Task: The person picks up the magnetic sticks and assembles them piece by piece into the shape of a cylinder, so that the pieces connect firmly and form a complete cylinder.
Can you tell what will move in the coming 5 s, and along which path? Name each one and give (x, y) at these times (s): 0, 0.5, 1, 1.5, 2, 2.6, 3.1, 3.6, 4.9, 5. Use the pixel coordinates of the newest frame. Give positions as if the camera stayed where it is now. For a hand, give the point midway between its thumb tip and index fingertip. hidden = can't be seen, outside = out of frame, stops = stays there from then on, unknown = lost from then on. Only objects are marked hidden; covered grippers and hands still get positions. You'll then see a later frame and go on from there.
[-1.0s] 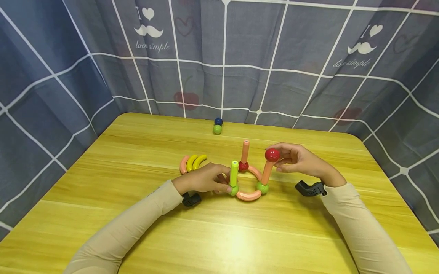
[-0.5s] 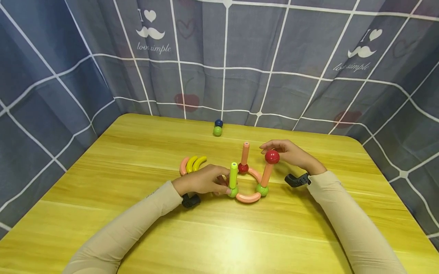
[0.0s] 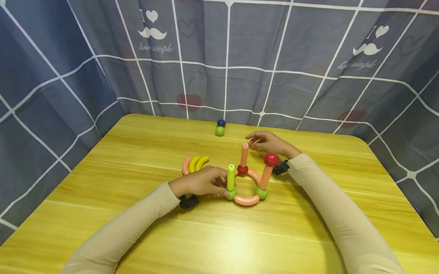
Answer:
green magnetic ball: (220, 131) (220, 131) (221, 133) (241, 141) (253, 133) (249, 139) stops
right hand: (248, 143) (228, 133) (222, 135) (238, 142) (253, 135) (249, 139) (248, 140) (247, 140) (267, 164) (264, 176)

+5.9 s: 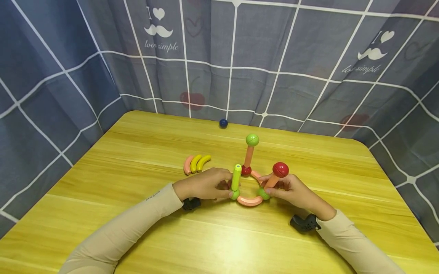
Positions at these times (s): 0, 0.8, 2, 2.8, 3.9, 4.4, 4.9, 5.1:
yellow curved magnetic stick: (202, 161) (202, 161) (214, 169) (236, 133) (275, 150) (275, 149) (271, 145) (271, 145)
left hand: (233, 195) (230, 184) (210, 168) (235, 134) (273, 152) (268, 139) (255, 137) (256, 140)
right hand: (265, 193) (263, 194) (264, 194) (273, 177) (281, 166) (277, 153) (275, 149) (275, 149)

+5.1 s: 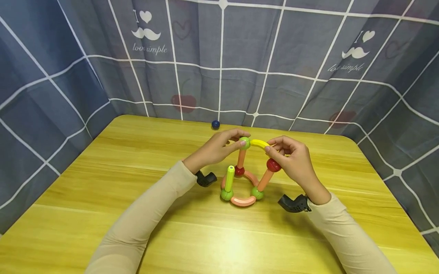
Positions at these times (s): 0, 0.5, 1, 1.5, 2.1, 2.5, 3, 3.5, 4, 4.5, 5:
left hand: (247, 139) (247, 140) (244, 139) (245, 141) (245, 141) (245, 141) (244, 141) (245, 140) (244, 140) (226, 127) (208, 119)
right hand: (266, 148) (265, 147) (269, 144) (268, 150) (268, 152) (267, 153) (266, 154) (268, 155) (267, 154) (269, 157) (262, 172)

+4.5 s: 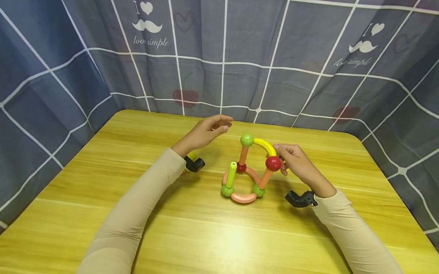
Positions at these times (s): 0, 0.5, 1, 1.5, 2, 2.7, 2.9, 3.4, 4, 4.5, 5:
blue magnetic ball: (217, 120) (217, 120) (218, 120) (219, 124) (226, 128) (229, 138) (232, 146) (235, 155) (230, 162) (233, 159) (233, 159)
left hand: (228, 123) (210, 115) (216, 119) (219, 125) (226, 129) (229, 138) (232, 146) (235, 158) (231, 167) (234, 165) (210, 151)
right hand: (272, 154) (265, 169) (265, 180) (266, 180) (265, 180) (263, 179) (263, 180) (260, 185) (259, 187) (259, 187) (262, 182)

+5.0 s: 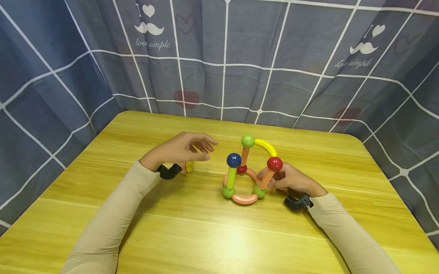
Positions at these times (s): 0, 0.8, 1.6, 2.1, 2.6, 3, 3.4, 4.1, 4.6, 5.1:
red magnetic ball: (274, 164) (273, 165) (265, 171) (268, 169) (269, 169) (269, 169) (269, 169) (269, 169) (270, 170) (272, 168)
green magnetic ball: (248, 142) (247, 142) (252, 142) (254, 141) (254, 141) (254, 141) (253, 141) (255, 141) (255, 142) (258, 142)
blue magnetic ball: (234, 160) (233, 161) (229, 152) (233, 152) stops
yellow curved magnetic stick: (268, 146) (267, 147) (266, 152) (269, 152) (269, 152) (269, 152) (269, 152) (269, 152) (271, 153) (274, 153)
yellow curved magnetic stick: (189, 164) (189, 164) (189, 164) (189, 162) (198, 160) (213, 138) (229, 130) (236, 138) (233, 137) (236, 135)
left hand: (211, 152) (225, 189) (221, 181) (190, 157) (197, 158) (217, 137) (235, 127) (242, 134) (236, 124) (236, 151)

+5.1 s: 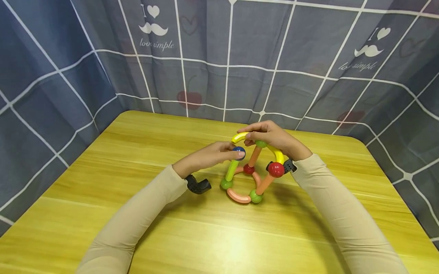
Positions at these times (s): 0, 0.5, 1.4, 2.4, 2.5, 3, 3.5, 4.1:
blue magnetic ball: (239, 153) (228, 150) (229, 159) (234, 165) stops
yellow curved magnetic stick: (241, 136) (241, 138) (237, 142) stops
pink curved magnetic stick: (184, 165) (184, 165) (184, 165) (184, 165) (184, 165) (184, 164) (184, 163) (193, 172)
left hand: (239, 152) (230, 155) (230, 158) (231, 165) (231, 164) (224, 166) (190, 169) (186, 174)
right hand: (242, 135) (242, 137) (271, 146) (268, 163) (268, 163) (266, 163) (265, 163) (273, 164)

